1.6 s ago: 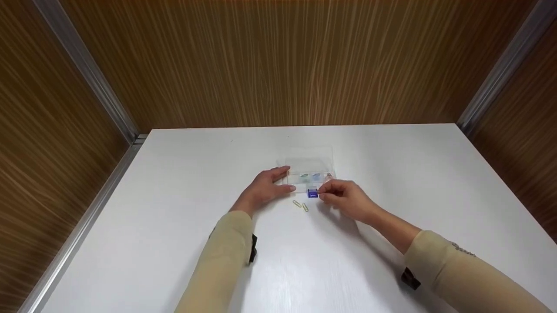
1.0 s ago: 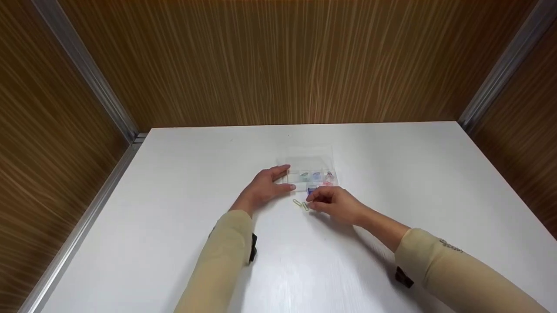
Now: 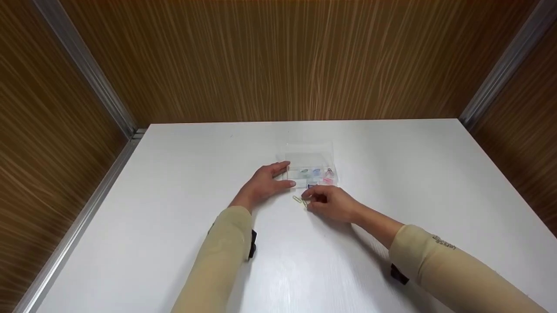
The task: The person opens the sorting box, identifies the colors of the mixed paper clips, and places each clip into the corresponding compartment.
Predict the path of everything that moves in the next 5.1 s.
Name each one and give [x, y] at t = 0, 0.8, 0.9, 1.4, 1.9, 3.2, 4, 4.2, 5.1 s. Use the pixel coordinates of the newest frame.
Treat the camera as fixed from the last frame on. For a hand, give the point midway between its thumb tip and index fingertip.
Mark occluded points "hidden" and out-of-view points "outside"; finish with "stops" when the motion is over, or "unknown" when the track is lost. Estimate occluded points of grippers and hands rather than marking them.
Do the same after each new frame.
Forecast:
yellow paper clip: [305, 203] [306, 206] [306, 205] [304, 208] [303, 211] [308, 175] [306, 177] stops
right hand: [311, 201] [310, 204] [310, 204] [311, 207] [312, 208] [317, 172] [315, 174] [315, 173] [310, 196]

